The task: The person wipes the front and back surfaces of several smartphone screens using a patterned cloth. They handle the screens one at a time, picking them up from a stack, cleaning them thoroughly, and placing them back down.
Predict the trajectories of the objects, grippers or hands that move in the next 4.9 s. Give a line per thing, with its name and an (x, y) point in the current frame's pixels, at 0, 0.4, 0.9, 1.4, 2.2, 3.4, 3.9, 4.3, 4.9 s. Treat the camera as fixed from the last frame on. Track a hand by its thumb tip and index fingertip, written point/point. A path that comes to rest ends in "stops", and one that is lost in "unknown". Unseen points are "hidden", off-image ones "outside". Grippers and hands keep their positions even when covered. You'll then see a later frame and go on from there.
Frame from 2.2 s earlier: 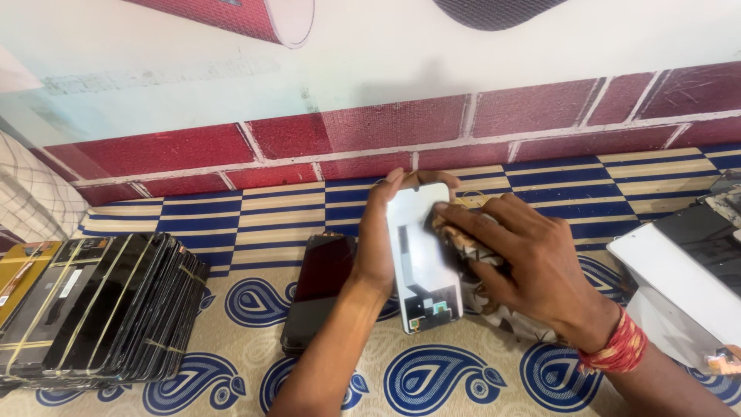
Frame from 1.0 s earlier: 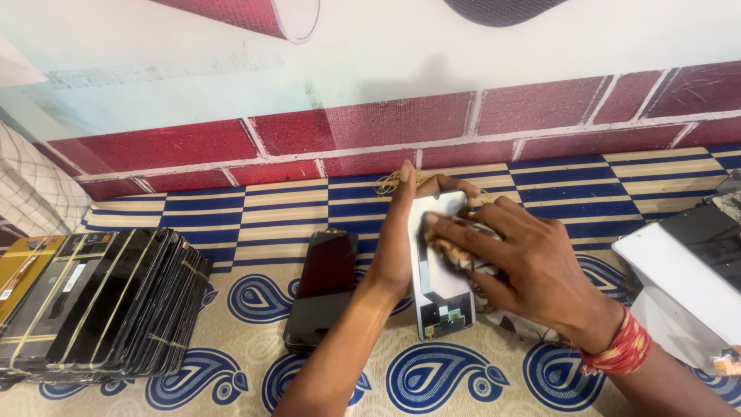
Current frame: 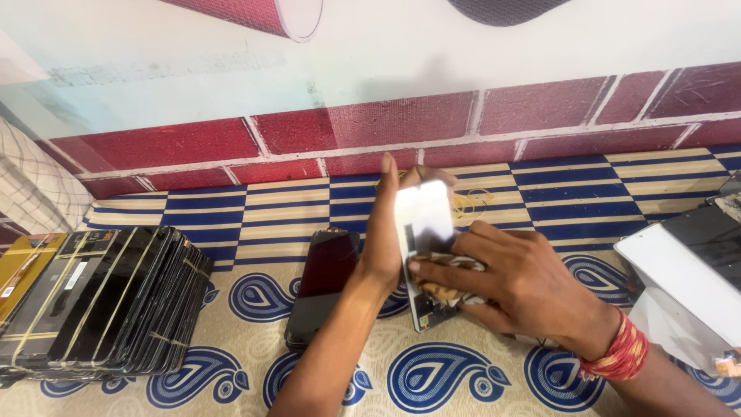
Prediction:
phone screen with silver back: (427, 253) (413, 243) (390, 234) (386, 232) (373, 227) (386, 229) (404, 203) (422, 193) (408, 207)
brown and white patterned cloth: (463, 290) (454, 303) (472, 297) (477, 290) (478, 290) (473, 284) (482, 292) (488, 308) (489, 320)
left hand: (380, 169)/(445, 188) (355, 157)/(428, 176) (320, 149)/(399, 161) (314, 148)/(391, 158) (295, 143)/(375, 153) (313, 148)/(389, 156) (315, 149)/(387, 137) (361, 150)/(377, 140) (358, 153)/(364, 150)
right hand: (456, 303)/(415, 264) (453, 320)/(414, 294) (464, 313)/(431, 280) (475, 299)/(438, 266) (474, 295)/(433, 260) (455, 290)/(425, 242) (469, 250)/(455, 211) (451, 258)/(477, 262) (429, 293)/(432, 251)

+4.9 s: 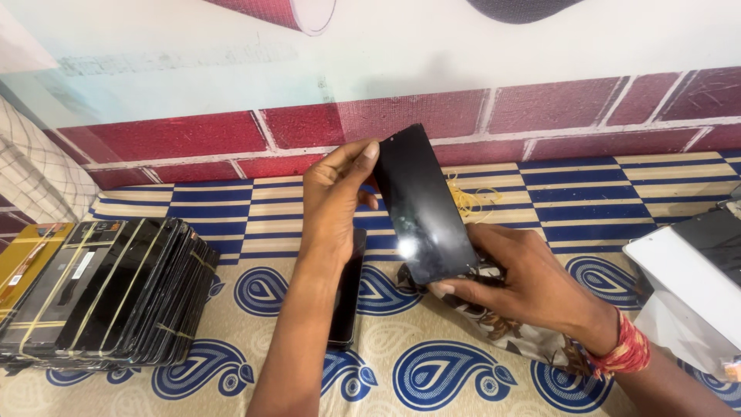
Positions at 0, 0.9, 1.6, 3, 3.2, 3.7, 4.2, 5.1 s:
phone screen with silver back: (424, 205) (387, 219) (368, 221) (334, 257) (335, 247) (326, 260) (330, 275) (346, 298)
brown and white patterned cloth: (504, 322) (495, 320) (464, 311) (428, 291) stops
left hand: (375, 149)/(380, 146) (372, 147)/(377, 145) (368, 157)/(374, 155) (329, 189)/(329, 207) (321, 179)/(330, 189) (319, 192)/(325, 207) (328, 223)/(324, 219) (368, 269)/(334, 231)
right hand: (443, 293)/(446, 251) (450, 289)/(419, 233) (446, 313)/(397, 238) (421, 337)/(348, 276) (423, 342)/(351, 274) (422, 338)/(344, 291) (419, 336)/(345, 302) (421, 340)/(345, 308)

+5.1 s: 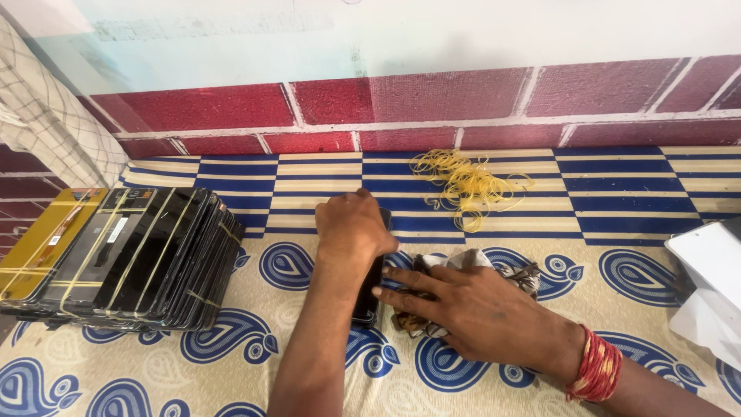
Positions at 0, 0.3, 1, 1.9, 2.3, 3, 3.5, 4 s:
phone screen with silver back: (370, 278) (369, 279) (368, 276) (353, 261) stops
brown and white patterned cloth: (461, 276) (461, 276) (461, 276) (486, 303) (613, 338) (670, 339) outside outside
left hand: (394, 250)/(360, 210) (384, 249)/(363, 210) (389, 250)/(367, 205) (486, 219)/(456, 184) (547, 207)/(533, 221) (677, 208)/(673, 205) (739, 182)/(727, 178) outside
right hand: (450, 325)/(373, 289) (449, 324)/(374, 290) (449, 327)/(372, 292) (465, 321)/(440, 284) (513, 284)/(514, 260) (599, 266)/(595, 259) (657, 261)/(663, 253) outside

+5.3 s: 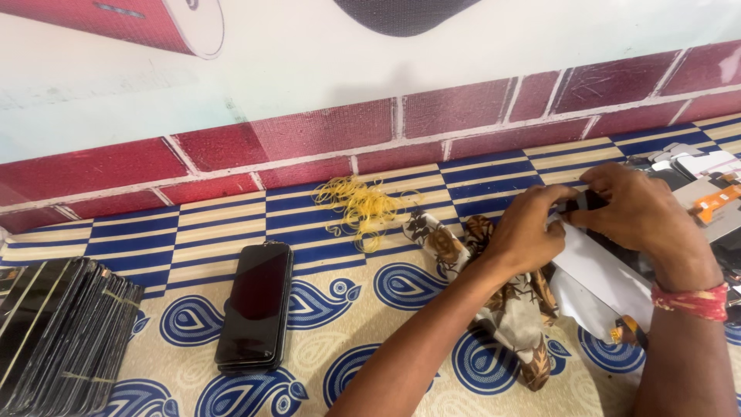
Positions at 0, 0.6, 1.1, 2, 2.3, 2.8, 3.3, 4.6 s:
brown and white patterned cloth: (507, 305) (507, 305) (507, 305) (507, 305) (507, 305) (507, 305) (507, 305) (444, 284)
black phone screen: (614, 241) (601, 239) (579, 222) (533, 198) (527, 195) (501, 196) (497, 195) (449, 193)
left hand: (555, 231)/(571, 197) (560, 223)/(556, 204) (528, 205)/(532, 191) (493, 188)/(511, 195) (489, 181)/(501, 194) (470, 177)/(476, 184) (474, 168)/(476, 183) (408, 181)/(408, 170)
right hand: (571, 219)/(595, 181) (577, 217)/(590, 183) (552, 237)/(563, 187) (556, 203)/(541, 186) (551, 199)/(536, 181) (526, 205)/(505, 186) (533, 196)/(518, 181) (450, 268)/(428, 237)

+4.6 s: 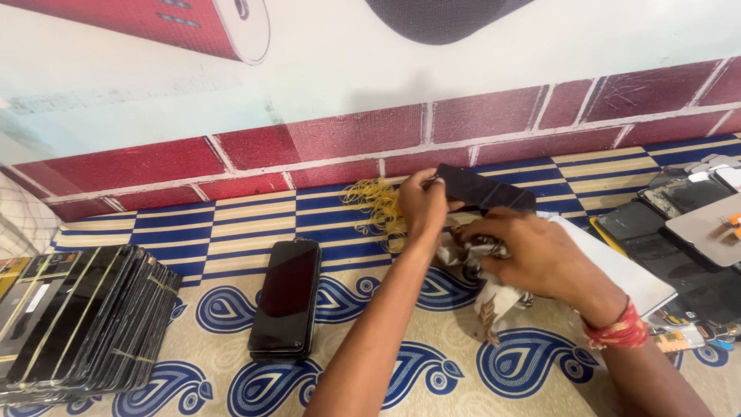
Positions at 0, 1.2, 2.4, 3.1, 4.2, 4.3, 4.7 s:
brown and white patterned cloth: (486, 272) (475, 234) (438, 256) (471, 229) (460, 226) (461, 226) (443, 232)
black phone screen: (484, 192) (388, 225) (405, 232) (439, 192) (413, 193) (412, 195) (419, 198)
left hand: (440, 181)/(440, 171) (357, 168)/(380, 172) (371, 182)/(402, 187) (396, 189)/(417, 210) (382, 192)/(417, 183) (380, 191)/(420, 183) (389, 194)/(426, 188)
right hand: (481, 265)/(461, 235) (501, 212)/(485, 200) (437, 239)/(431, 218) (477, 208)/(475, 188) (487, 214)/(489, 180) (491, 213)/(490, 180) (471, 228)/(466, 194)

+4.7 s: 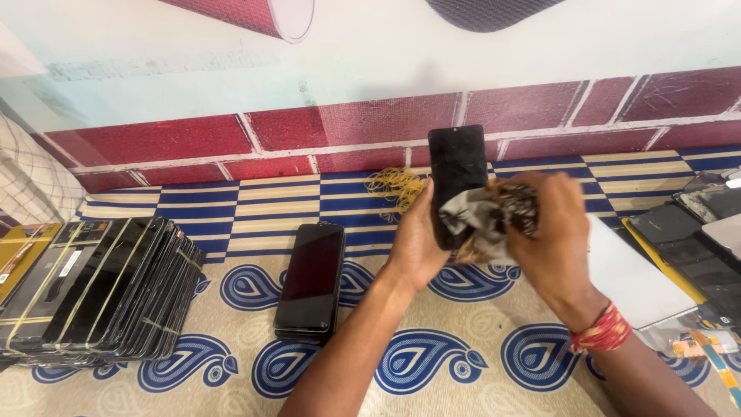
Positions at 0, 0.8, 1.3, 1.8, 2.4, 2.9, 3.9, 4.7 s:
brown and white patterned cloth: (489, 220) (500, 227) (482, 218) (481, 193) (495, 221) (474, 211) (473, 218) (479, 210)
black phone screen: (459, 185) (452, 180) (448, 172) (453, 181) (422, 164) (442, 170) (444, 174) (468, 184)
left hand: (428, 180)/(465, 176) (424, 184)/(470, 179) (418, 183)/(453, 178) (429, 182)/(469, 178) (388, 164)/(438, 148) (410, 178)/(450, 168) (415, 173)/(450, 161) (441, 183)/(476, 184)
right hand: (513, 219)/(514, 183) (438, 256)/(455, 192) (441, 222)/(448, 179) (472, 182)/(481, 149) (441, 240)/(429, 220) (468, 197)/(463, 174) (458, 208)/(456, 188) (478, 188)/(478, 165)

